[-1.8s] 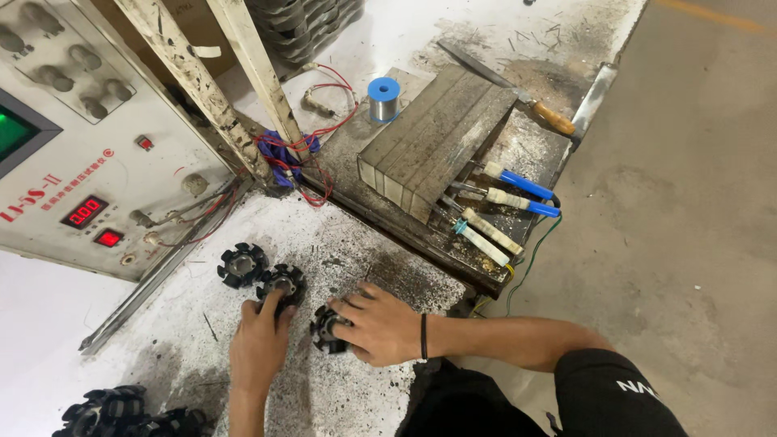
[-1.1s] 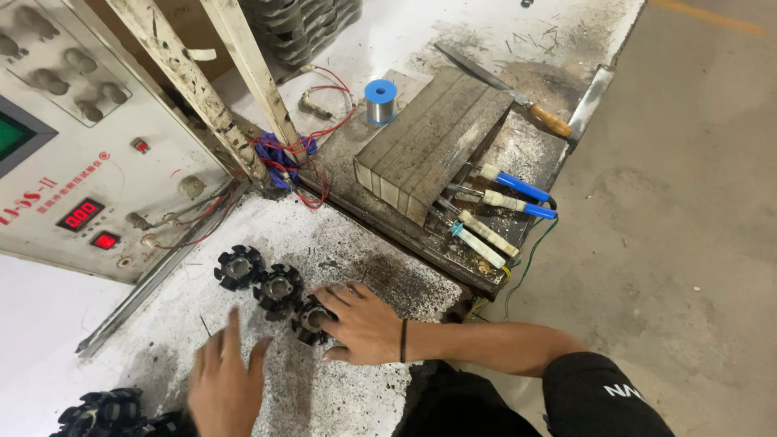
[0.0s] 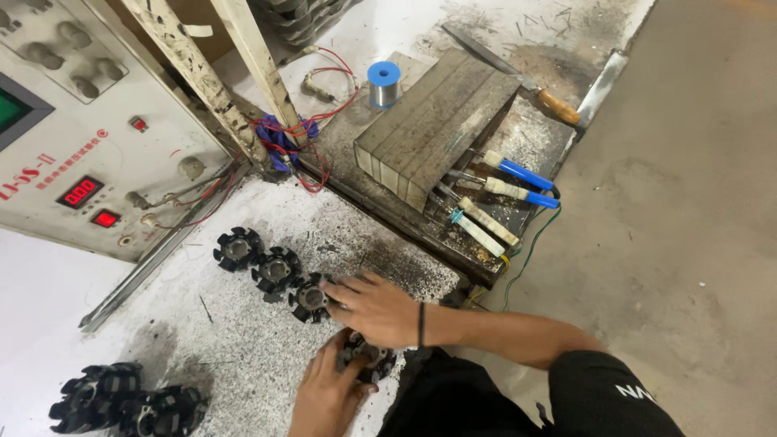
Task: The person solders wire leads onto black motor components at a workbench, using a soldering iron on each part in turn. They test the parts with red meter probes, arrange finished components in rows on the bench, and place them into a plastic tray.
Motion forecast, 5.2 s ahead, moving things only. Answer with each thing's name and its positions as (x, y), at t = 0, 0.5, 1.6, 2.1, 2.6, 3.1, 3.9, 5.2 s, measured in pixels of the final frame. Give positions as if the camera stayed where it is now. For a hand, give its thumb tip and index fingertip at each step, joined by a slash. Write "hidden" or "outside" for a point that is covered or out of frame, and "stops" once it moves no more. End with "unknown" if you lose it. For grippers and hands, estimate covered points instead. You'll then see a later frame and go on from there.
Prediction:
black stator coil: (365, 356) (365, 323) (356, 319) stops
black stator coil: (168, 413) (168, 413) (227, 367) (214, 296) (207, 285) (200, 287) stops
black stator coil: hidden hidden (180, 396) (247, 358) (254, 322) (242, 311) (235, 314) (235, 314)
black stator coil: (100, 391) (100, 391) (100, 391) (100, 391) (100, 391) (122, 376) (281, 341) (277, 343)
black stator coil: hidden hidden hidden hidden hidden hidden (141, 374) (334, 373)
black stator coil: hidden outside outside outside outside outside outside (142, 371)
left hand: (367, 393)/(357, 356) (330, 314)/(320, 293) (251, 379)/(234, 367) (276, 370)/(257, 355) (236, 292)/(214, 280) (180, 357)/(159, 364) (181, 368)/(161, 374) (165, 432)/(146, 429)
right hand: (356, 335)/(337, 313) (379, 362)/(376, 331) (297, 354)/(274, 331) (256, 292)/(241, 284) (277, 341)/(277, 311) (273, 324)/(267, 298) (310, 353)/(294, 335) (169, 379)/(159, 357)

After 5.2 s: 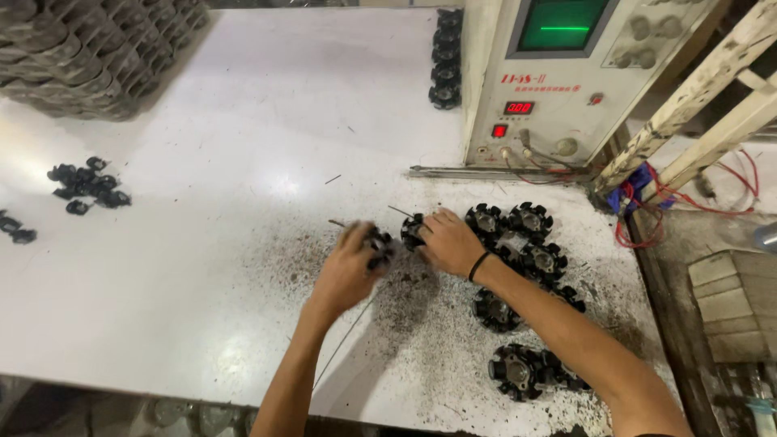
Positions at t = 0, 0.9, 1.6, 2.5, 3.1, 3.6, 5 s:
black stator coil: (418, 232) (437, 229) stops
black stator coil: (375, 248) (438, 276) (445, 267) stops
black stator coil: hidden (352, 242) (445, 335) (451, 378) (456, 366) stops
black stator coil: hidden hidden (362, 251) (448, 306) (449, 312) stops
length of solder wire: (344, 341) (344, 341) (344, 341) (344, 341) hidden hidden outside
left hand: (392, 274)/(384, 260) (404, 245)/(381, 222) (398, 274)/(381, 257) (441, 332)/(439, 309) unknown
right hand: (414, 250)/(421, 233) (430, 297)/(451, 277) (446, 350)/(451, 317) (444, 400)/(454, 376) outside outside outside

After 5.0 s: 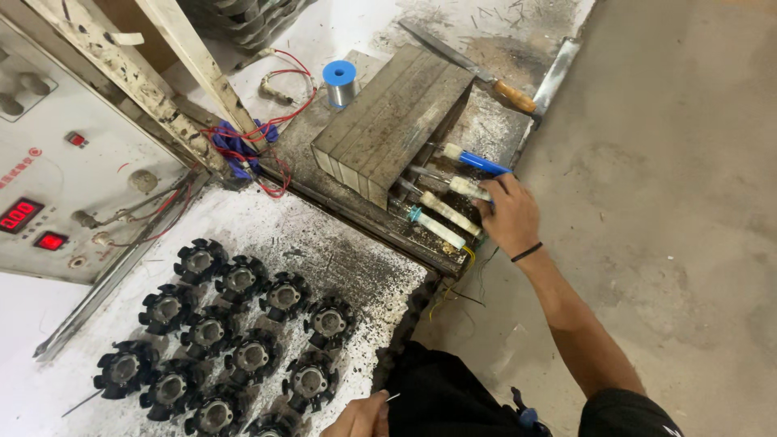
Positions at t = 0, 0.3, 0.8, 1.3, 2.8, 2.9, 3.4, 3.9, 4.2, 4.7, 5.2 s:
blue-handled soldering iron: (466, 158) (467, 157) (524, 215) (446, 280) (363, 359) (358, 378) (350, 404) (352, 406) (349, 401) (348, 404) (370, 338)
length of solder wire: (391, 398) (397, 399) (409, 389) (424, 367) outside outside outside outside outside outside outside
left hand: (380, 402)/(381, 395) (388, 404)/(390, 395) (396, 393)/(400, 388) (413, 373)/(415, 367) outside outside outside outside outside outside outside
right hand: (477, 202)/(482, 187) (477, 179)/(482, 168) (532, 231)/(542, 217) (452, 286)/(465, 268) (365, 361)/(352, 351) (364, 380)/(351, 369) (361, 401)/(350, 389) (362, 407)/(351, 393) (361, 403)/(349, 391) (360, 403)/(348, 391) (389, 332)/(373, 329)

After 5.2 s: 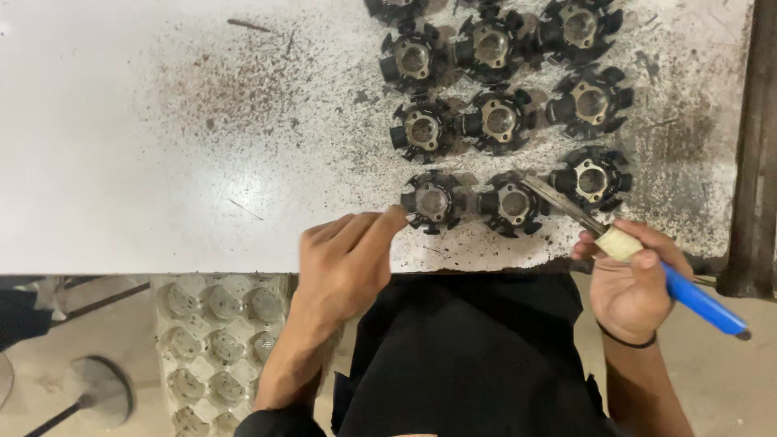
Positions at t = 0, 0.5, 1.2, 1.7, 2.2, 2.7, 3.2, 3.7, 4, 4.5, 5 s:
blue-handled soldering iron: (643, 259) (609, 296) (619, 294) (618, 292) (618, 295) (678, 287) (683, 286) (684, 284) (683, 283) (685, 283) (655, 228)
length of solder wire: (407, 214) (492, 209) (494, 207) (492, 206) (497, 202) (570, 175) (566, 191) (558, 194) (564, 189) (568, 182) (496, 163)
left hand: (390, 218)/(400, 208) (475, 220)/(491, 206) (477, 223)/(491, 210) (479, 226)/(490, 210) (481, 220)/(494, 204) (535, 186)/(572, 166) (543, 207)/(554, 197) (543, 205)/(561, 192) (546, 204)/(559, 191) (546, 201)/(558, 187) (333, 121)/(347, 103)
right hand: (630, 259)/(612, 233) (594, 288)/(590, 266) (606, 287)/(595, 269) (599, 283)/(590, 266) (607, 289)/(599, 268) (668, 273)/(659, 261) (668, 276)/(656, 262) (674, 274)/(661, 261) (677, 273)/(664, 261) (678, 274)/(669, 259) (636, 217)/(628, 200)

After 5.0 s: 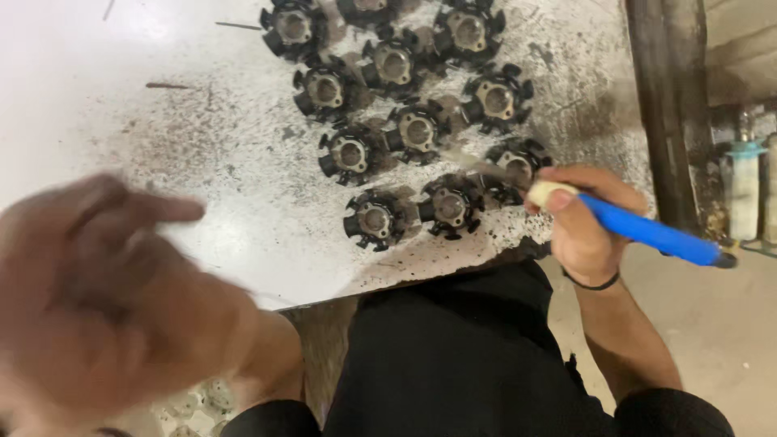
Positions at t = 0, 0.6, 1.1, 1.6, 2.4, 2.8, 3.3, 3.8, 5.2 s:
blue-handled soldering iron: (580, 203) (471, 194) (469, 183) (470, 181) (513, 112) (553, 152) (544, 160) (544, 166) (638, 150)
length of solder wire: (429, 168) (345, 162) (346, 159) (344, 158) (381, 142) (401, 134) (408, 139) (410, 135) hidden
left hand: (230, 172)/(234, 155) (336, 178)/(340, 163) (340, 171)/(344, 165) (341, 172)/(344, 162) (253, 157)/(270, 146) (389, 148)/(398, 131) (396, 153)/(404, 143) (395, 151)/(403, 148) (394, 134)/(406, 111)
right hand: (561, 195)/(552, 181) (446, 186)/(442, 172) (447, 178)/(442, 165) (451, 176)/(444, 163) (489, 100)/(483, 91) (530, 142)/(525, 137) (523, 152)/(517, 150) (519, 156)/(514, 153) (630, 128)/(617, 122)

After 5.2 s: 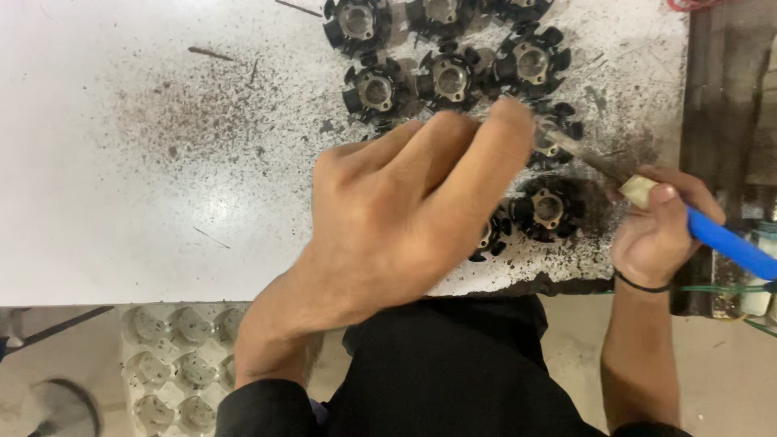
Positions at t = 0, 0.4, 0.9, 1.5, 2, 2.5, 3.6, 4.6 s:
blue-handled soldering iron: (668, 209) (639, 219) (651, 206) (647, 209) (644, 210) (590, 130) (495, 128) (491, 126)
length of solder wire: hidden (519, 142) (519, 137) (517, 141) (515, 136) (352, 261) (368, 95) (362, 88)
left hand: (456, 158)/(478, 140) (495, 157)/(515, 140) (504, 153)/(506, 149) (501, 155)/(504, 154) (504, 151)/(507, 144) (351, 31)/(380, 8) (359, 106)/(367, 100) (362, 102)/(362, 97)
right hand: (666, 186)/(652, 177) (632, 207)/(625, 197) (640, 192)/(626, 186) (641, 193)/(631, 188) (636, 194)/(626, 190) (565, 124)/(560, 110) (471, 129)/(466, 107) (470, 128)/(465, 102)

